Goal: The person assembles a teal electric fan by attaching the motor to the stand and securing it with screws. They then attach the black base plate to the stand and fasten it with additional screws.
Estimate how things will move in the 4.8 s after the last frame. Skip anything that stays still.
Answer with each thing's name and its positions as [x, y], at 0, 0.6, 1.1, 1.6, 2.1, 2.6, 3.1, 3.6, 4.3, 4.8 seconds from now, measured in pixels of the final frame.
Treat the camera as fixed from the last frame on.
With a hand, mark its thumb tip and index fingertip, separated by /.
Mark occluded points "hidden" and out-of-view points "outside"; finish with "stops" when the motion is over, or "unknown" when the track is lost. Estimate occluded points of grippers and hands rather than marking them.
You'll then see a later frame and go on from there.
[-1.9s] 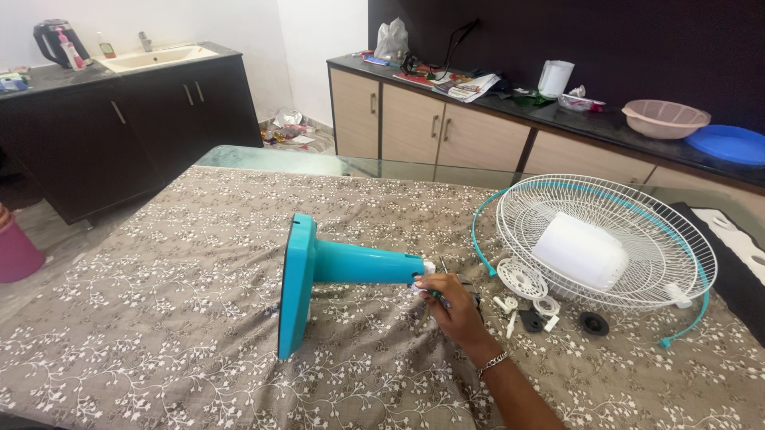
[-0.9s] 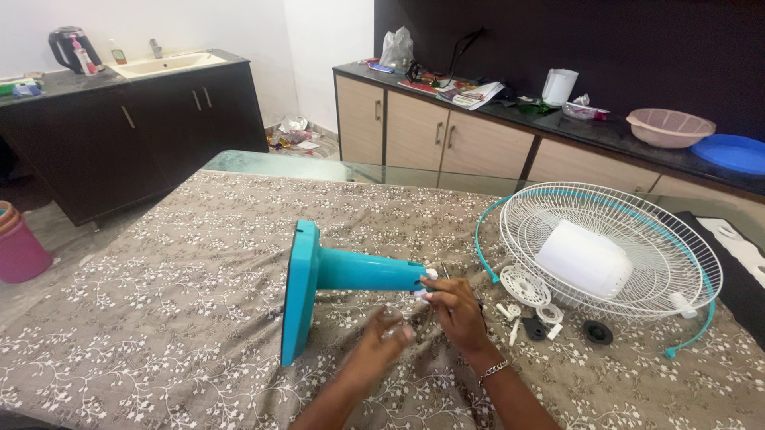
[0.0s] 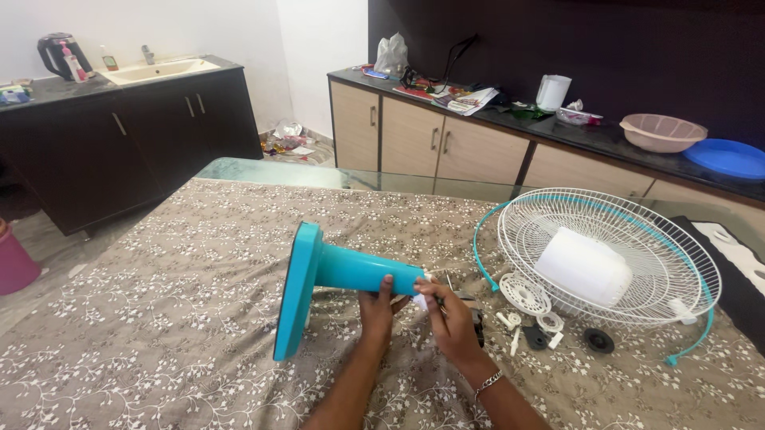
left hand: [388, 275]/[383, 272] [385, 275]/[381, 273] [387, 276]/[382, 273] [387, 278]/[382, 275] [400, 280]/[385, 274] [401, 286]/[386, 276] [401, 285]/[388, 277] [396, 285]/[400, 281] stops
right hand: [427, 296]/[420, 293] [437, 278]/[428, 296] [429, 289]/[425, 288] [438, 289]/[441, 304] [408, 308]/[405, 289] [426, 306]/[424, 299] [422, 306]/[423, 299] [425, 308]/[421, 296] [434, 298]/[436, 286] [430, 308]/[429, 296]

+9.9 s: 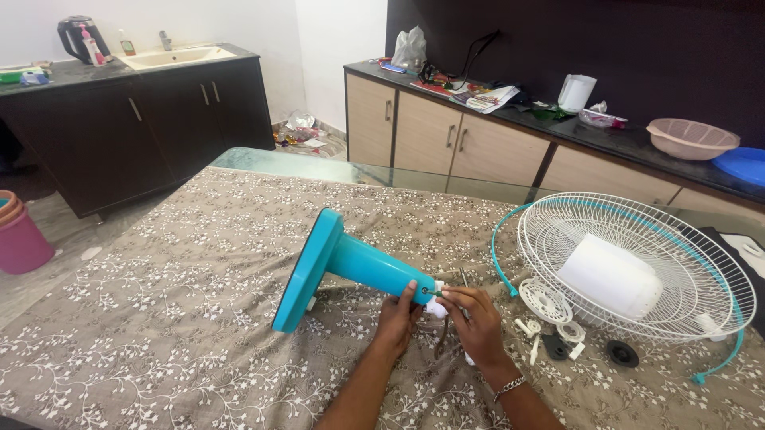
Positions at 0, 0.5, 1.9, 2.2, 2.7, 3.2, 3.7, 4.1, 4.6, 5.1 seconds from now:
green-handled screwdriver: [442, 295] [442, 297] [444, 295] [447, 292] [445, 293] [445, 293] [443, 296] [459, 279] [455, 287] [466, 284]
right hand: [441, 304]/[447, 293] [440, 306]/[446, 294] [446, 302]/[444, 286] [450, 300]/[449, 284] [449, 301]/[447, 286] [446, 301]/[445, 286] [438, 305]/[439, 296] [467, 282]/[469, 269] [465, 283]/[468, 265] [475, 269]/[465, 262]

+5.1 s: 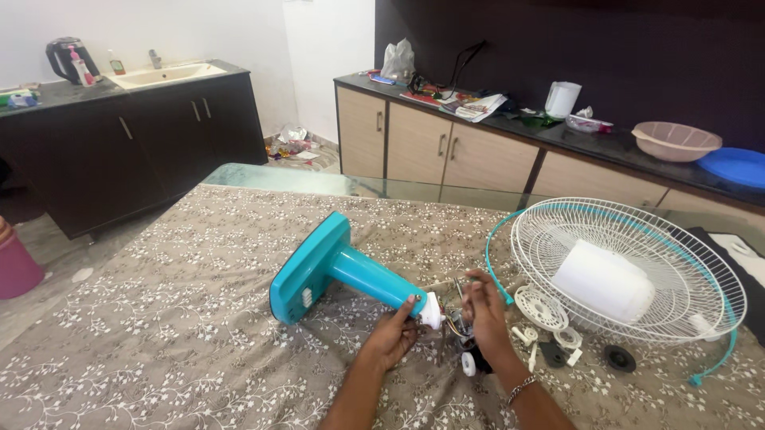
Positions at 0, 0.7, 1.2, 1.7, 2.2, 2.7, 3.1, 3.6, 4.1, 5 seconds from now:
green-handled screwdriver: [464, 294] [424, 293] [468, 281] [475, 320] [462, 335] [458, 341] [455, 342] [455, 342] [460, 344] [460, 347]
small metal screw: hidden hidden hidden [411, 304] [436, 312] [440, 319] stops
left hand: [411, 296]/[420, 307] [402, 294]/[410, 312] [381, 305]/[391, 318] [417, 303]/[413, 290] [431, 312]/[434, 303] [436, 323]/[438, 312] [434, 326]/[437, 315] [435, 328]/[439, 319] [431, 321]/[429, 301] [437, 333]/[431, 303]
right hand: [473, 279]/[463, 272] [420, 299]/[427, 289] [459, 279]/[455, 286] [465, 314]/[460, 300] [462, 334]/[455, 313] [455, 331]/[451, 314] [451, 334]/[450, 315] [453, 337]/[452, 317] [457, 336]/[453, 320] [463, 342]/[453, 322]

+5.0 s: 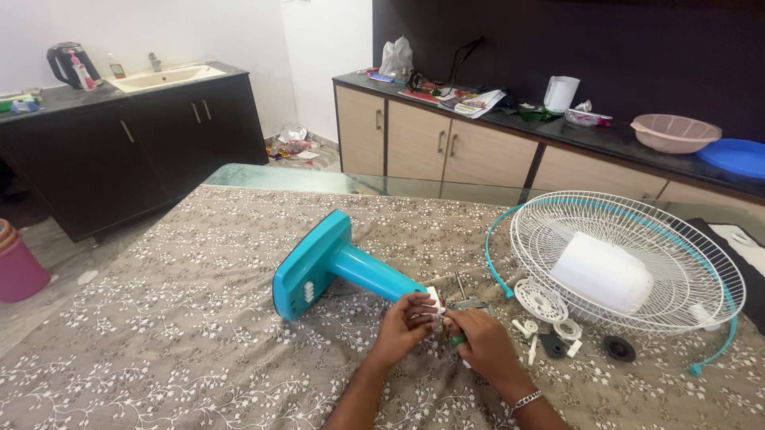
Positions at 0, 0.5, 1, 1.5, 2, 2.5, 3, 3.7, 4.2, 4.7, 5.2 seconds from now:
left hand: [434, 327]/[428, 298] [433, 321]/[429, 298] [432, 326]/[431, 301] [433, 322]/[435, 317] stops
right hand: [460, 335]/[450, 315] [455, 334]/[448, 316] [455, 333]/[448, 315] [451, 330]/[449, 307] stops

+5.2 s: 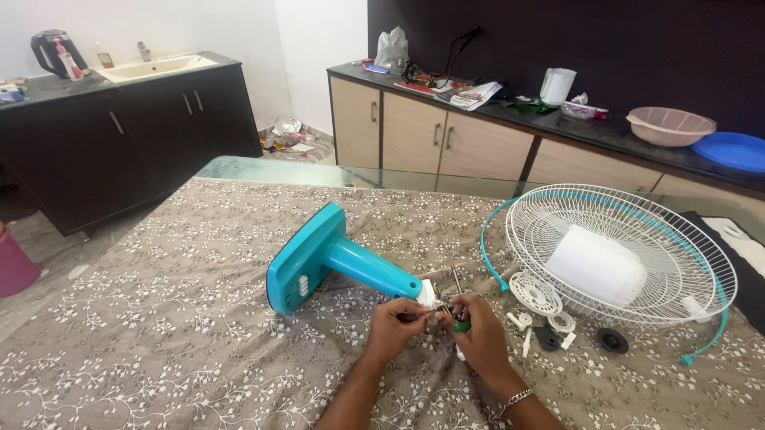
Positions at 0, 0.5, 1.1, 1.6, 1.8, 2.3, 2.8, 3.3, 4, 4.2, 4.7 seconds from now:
green-handled screwdriver: [460, 324] [458, 320] [458, 326] [459, 322] [460, 321] [458, 321] [461, 323] [456, 328] [458, 336] [456, 339] [478, 329]
left hand: [427, 316]/[425, 312] [428, 316]/[426, 311] [428, 314]/[426, 308] [426, 312]/[430, 305] [427, 310]/[429, 303] [425, 310]/[428, 305] [425, 310]/[428, 304] [425, 311]/[428, 305] [434, 316]/[430, 319] stops

